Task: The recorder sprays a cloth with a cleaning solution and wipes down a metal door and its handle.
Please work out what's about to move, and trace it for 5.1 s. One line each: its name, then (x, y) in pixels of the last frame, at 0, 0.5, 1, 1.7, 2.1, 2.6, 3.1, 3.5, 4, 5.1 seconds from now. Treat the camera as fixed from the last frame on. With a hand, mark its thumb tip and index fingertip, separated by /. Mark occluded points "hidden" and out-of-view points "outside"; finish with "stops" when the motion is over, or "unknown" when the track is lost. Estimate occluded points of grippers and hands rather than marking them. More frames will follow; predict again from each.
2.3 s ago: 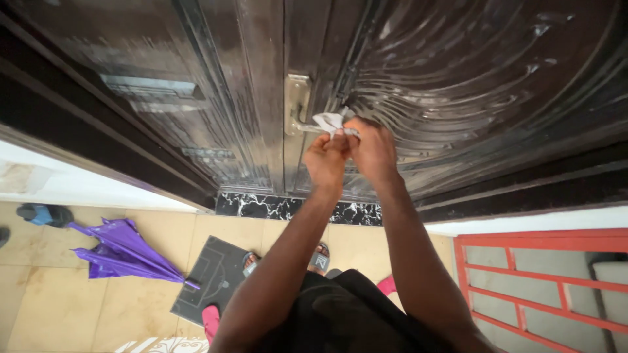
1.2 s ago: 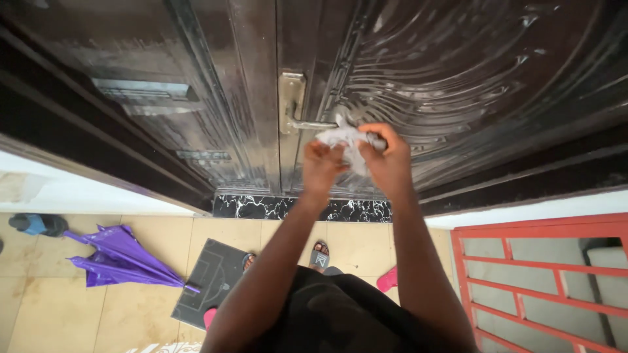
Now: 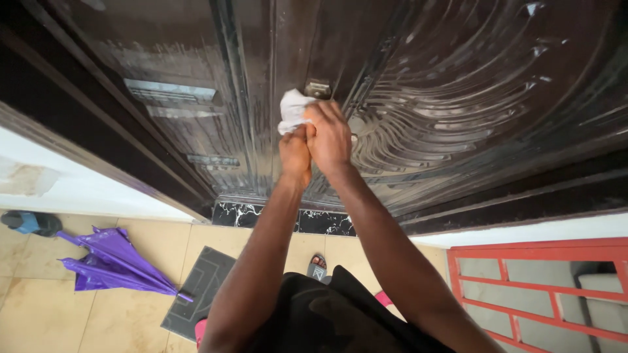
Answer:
white cleaning cloth: (293, 110) (300, 91) (311, 81) (289, 115) (306, 108) (299, 143) (326, 118) (309, 134) (306, 143) (342, 116)
left hand: (304, 122)/(315, 121) (294, 118)/(291, 101) (315, 120)/(311, 89) (288, 117)/(282, 104) (306, 116)/(301, 102) (299, 139)/(295, 139) (320, 131)/(327, 126) (311, 134)/(316, 132) (301, 142)/(300, 143) (326, 133)/(335, 115)
right hand: (313, 122)/(312, 110) (312, 103)/(309, 87) (328, 92)/(326, 87) (319, 134)/(318, 119) (328, 138)/(329, 130) (334, 145)/(333, 138) (336, 138)/(337, 134) (331, 141)/(333, 138) (329, 141)/(331, 137) (347, 133)/(346, 103)

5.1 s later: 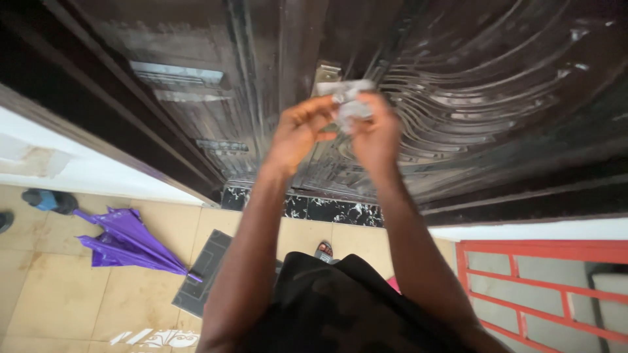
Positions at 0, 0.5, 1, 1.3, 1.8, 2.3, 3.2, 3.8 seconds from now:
white cleaning cloth: (348, 102) (346, 94) (332, 121) (335, 116) (342, 108) (367, 62) (392, 76) (443, 97)
left hand: (331, 120)/(341, 102) (327, 104)/(330, 112) (324, 107)/(325, 116) (324, 106)/(324, 116) (326, 108)/(326, 118) (329, 107)/(329, 115) stops
right hand: (353, 120)/(353, 88) (345, 101)/(347, 91) (336, 125)/(327, 122) (319, 138)/(317, 132) (343, 119)/(348, 105) (378, 76)/(373, 55) (400, 82)/(402, 70) (430, 102)/(440, 90)

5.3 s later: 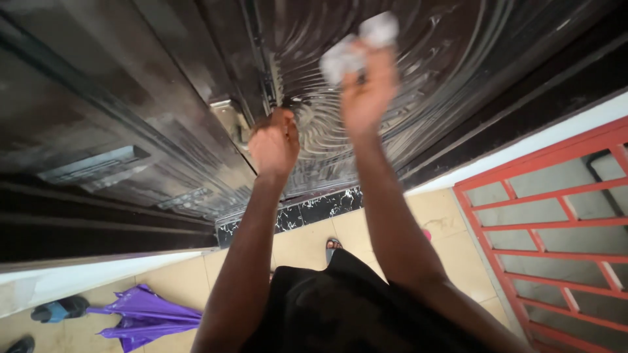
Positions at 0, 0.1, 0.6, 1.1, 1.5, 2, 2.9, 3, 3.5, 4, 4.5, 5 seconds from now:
white cleaning cloth: (357, 49) (397, 31) (354, 48) (320, 58) (291, 66) (289, 43) outside (284, 30) outside (300, 36) (344, 79) (393, 31)
left hand: (292, 121)/(288, 114) (289, 123)/(287, 118) (288, 118)/(285, 115) (287, 116)/(284, 115) (286, 119)/(282, 119) (285, 120)/(283, 119) (287, 122)/(284, 123) (287, 127)/(285, 124) (291, 130)/(288, 128) (291, 127)/(287, 131) (292, 123)/(288, 128) (292, 123)/(287, 125)
right hand: (352, 68)/(365, 47) (391, 37)/(440, 20) (337, 68)/(331, 50) outside (294, 87)/(277, 67) unknown

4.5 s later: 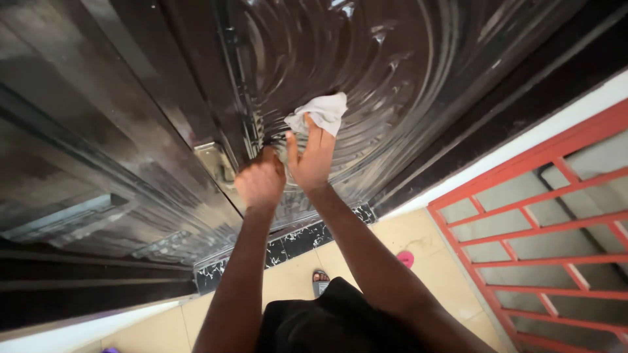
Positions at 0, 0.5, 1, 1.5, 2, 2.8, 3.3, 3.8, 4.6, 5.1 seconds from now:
white cleaning cloth: (320, 114) (360, 72) (405, 38) (382, 75) (370, 114) (404, 85) (283, 141) (422, 80) (362, 133) (431, 81)
left hand: (273, 156)/(269, 161) (272, 156)/(268, 158) (272, 154)/(268, 160) (274, 155)/(270, 158) (274, 155)/(269, 159) (275, 158)/(271, 158) (269, 151)/(266, 153) (269, 150)/(267, 148) (324, 152)/(320, 135) (390, 140)/(394, 114)
right hand: (292, 130)/(312, 111) (310, 91)/(341, 72) (348, 50)/(395, 29) (323, 98)/(366, 80) (312, 116)/(353, 114) (347, 92)/(387, 87) (270, 162)/(268, 150) (389, 95)/(410, 81) (335, 138)/(349, 132) (391, 90)/(408, 79)

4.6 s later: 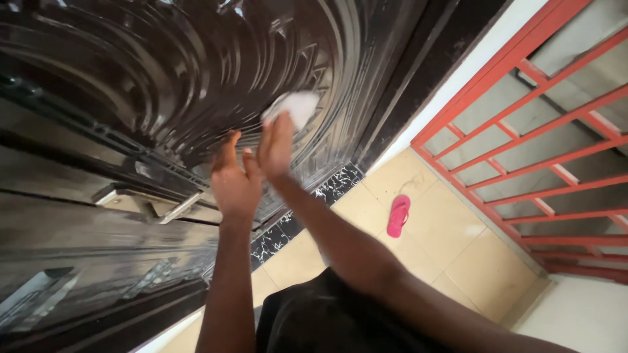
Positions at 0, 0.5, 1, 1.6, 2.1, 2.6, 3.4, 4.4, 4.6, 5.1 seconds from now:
white cleaning cloth: (293, 108) (343, 27) (344, 8) (353, 83) (398, 5) (374, 55) (249, 135) (285, 123) (234, 145) (261, 135)
left hand: (246, 151)/(236, 133) (308, 117)/(303, 86) (316, 110)/(299, 79) (338, 117)/(325, 84) (362, 89)/(345, 54) (345, 118)/(332, 93) (228, 184)/(218, 173) (278, 165)/(253, 144) (265, 176)/(230, 163) (281, 162)/(252, 151)
right hand: (265, 124)/(280, 111) (302, 53)/(317, 32) (318, 39)/(327, 20) (340, 67)/(346, 58) (358, 31)/(375, 11) (359, 48)/(355, 52) (226, 165)/(233, 148) (264, 150)/(270, 139) (243, 167)/(246, 153) (259, 159)/(253, 146)

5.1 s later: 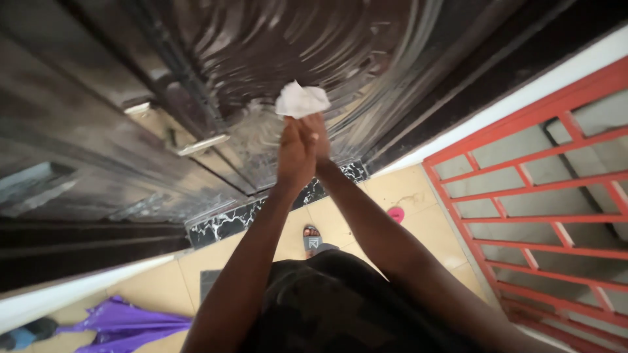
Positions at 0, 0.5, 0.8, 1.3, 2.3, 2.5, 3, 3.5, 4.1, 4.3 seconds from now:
white cleaning cloth: (301, 100) (389, 66) (332, 105) (250, 116) (342, 107) (357, 98) (258, 114) (212, 128) (132, 155) (54, 101)
left hand: (314, 132)/(289, 113) (380, 100)/(374, 66) (324, 133)/(320, 105) (258, 153)/(234, 126) (354, 132)/(338, 112) (366, 127)/(346, 99) (275, 148)/(242, 122) (250, 155)/(207, 144) (121, 180)/(126, 156) (42, 130)/(7, 106)
right hand: (290, 124)/(288, 108) (378, 93)/(368, 76) (322, 128)/(320, 111) (238, 148)/(234, 125) (329, 131)/(326, 111) (342, 121)/(343, 101) (272, 134)/(250, 120) (224, 156)/(212, 140) (172, 189)/(159, 189) (88, 138)/(63, 119)

